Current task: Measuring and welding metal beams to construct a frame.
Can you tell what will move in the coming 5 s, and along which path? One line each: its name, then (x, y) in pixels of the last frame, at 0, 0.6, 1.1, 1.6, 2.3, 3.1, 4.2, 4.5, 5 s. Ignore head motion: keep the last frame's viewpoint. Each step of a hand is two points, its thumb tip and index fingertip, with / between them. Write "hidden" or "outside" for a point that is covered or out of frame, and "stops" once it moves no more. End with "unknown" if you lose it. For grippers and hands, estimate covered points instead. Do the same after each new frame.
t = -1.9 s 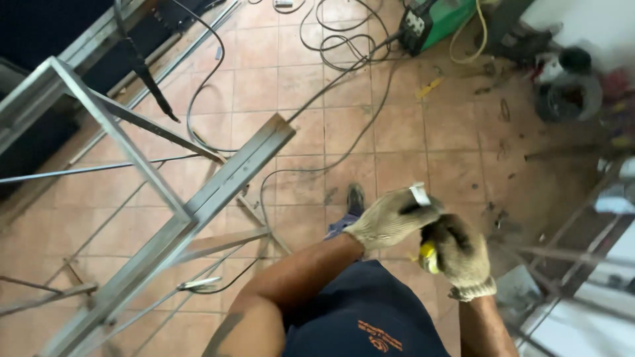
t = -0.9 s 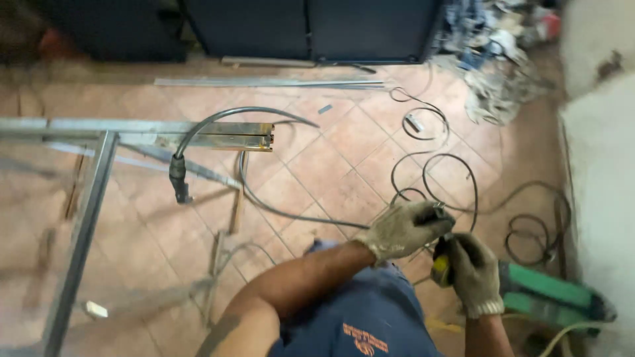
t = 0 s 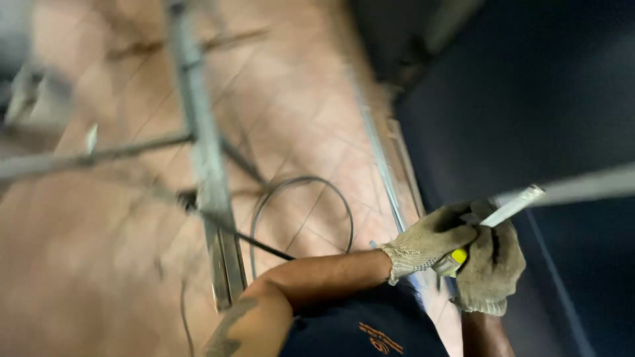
yellow and black tape measure: (451, 260) (380, 98) outside outside outside outside (217, 151) (219, 157) (214, 156)
left hand: (471, 231)/(476, 210) (380, 73)/(386, 84) outside outside outside outside (203, 137)/(202, 147) (208, 141)/(213, 151) (206, 145)/(211, 152)
right hand: (484, 232)/(483, 221) outside outside outside outside outside (217, 66)/(222, 68) (232, 76)/(236, 78) (215, 98)/(201, 89)

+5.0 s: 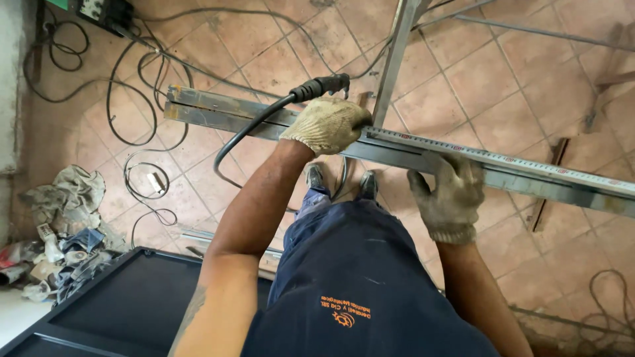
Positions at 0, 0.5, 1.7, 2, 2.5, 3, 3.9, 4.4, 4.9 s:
left hand: (363, 130)/(355, 130) (364, 131)/(358, 131) (367, 129)/(354, 133) (369, 129)/(353, 134) (370, 133)/(355, 137) (370, 131)/(353, 136) (358, 133)/(369, 134) stops
right hand: (410, 168)/(426, 159) (408, 155)/(416, 118) (400, 175)/(409, 174) (400, 177)/(408, 173) (401, 179)/(409, 172) (401, 178)/(409, 171) (403, 174)/(407, 167) stops

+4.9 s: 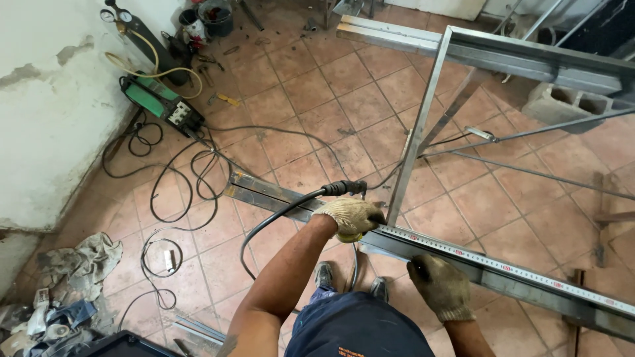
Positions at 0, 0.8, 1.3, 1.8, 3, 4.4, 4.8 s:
yellow and black tape measure: (355, 227) (356, 241) (396, 281) (449, 310) (393, 291) outside outside
left hand: (374, 224)/(379, 226) (386, 242)/(377, 240) (431, 277)/(417, 276) (486, 306)/(474, 302) (431, 285)/(425, 283) outside outside
right hand: (411, 266)/(415, 264) (416, 269)/(422, 271) (526, 299)/(522, 290) (599, 343)/(605, 326) (587, 326)/(594, 319) outside outside

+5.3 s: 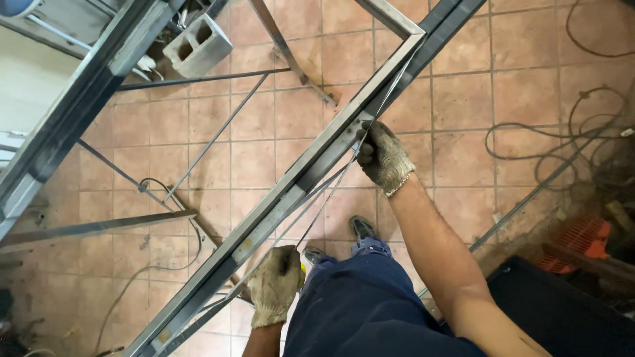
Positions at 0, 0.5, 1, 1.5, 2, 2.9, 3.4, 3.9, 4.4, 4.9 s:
yellow and black tape measure: (295, 274) (277, 278) outside outside outside outside outside outside outside (246, 347)
left hand: (293, 253)/(296, 251) (277, 259)/(277, 257) outside/(165, 347) outside outside outside outside outside outside (254, 323)/(259, 315)
right hand: (372, 121)/(367, 125) (364, 133)/(360, 142) (206, 311)/(206, 310) outside outside outside outside outside (193, 349)/(197, 333) (280, 275)/(283, 271)

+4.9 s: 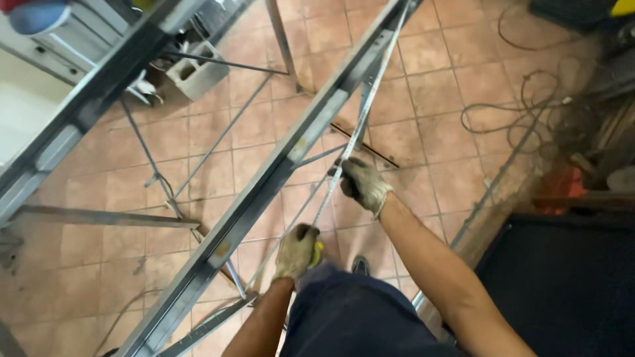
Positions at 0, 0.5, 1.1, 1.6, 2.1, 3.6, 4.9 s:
yellow and black tape measure: (312, 253) (347, 138) (377, 170) outside outside outside outside
left hand: (317, 229)/(316, 230) (349, 117)/(353, 123) (348, 153)/(348, 152) outside outside outside outside
right hand: (342, 165)/(342, 167) (359, 75)/(354, 86) (342, 134)/(338, 140) outside outside outside outside

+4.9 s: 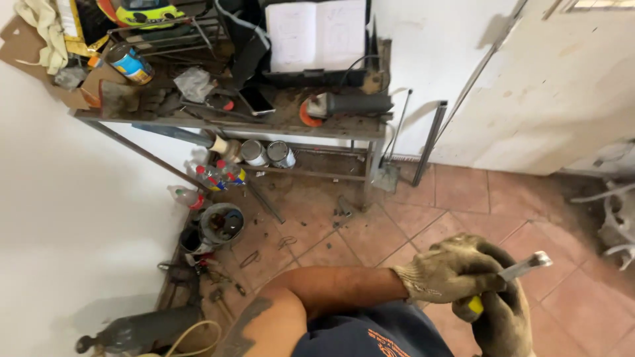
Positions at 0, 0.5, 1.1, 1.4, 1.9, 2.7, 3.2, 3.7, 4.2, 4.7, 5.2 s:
yellow and black tape measure: (470, 305) outside outside outside outside outside outside outside outside outside outside
left hand: (504, 281)/(510, 281) outside outside outside outside outside outside outside outside outside outside
right hand: (481, 283)/(472, 258) outside outside outside outside outside outside outside outside outside outside

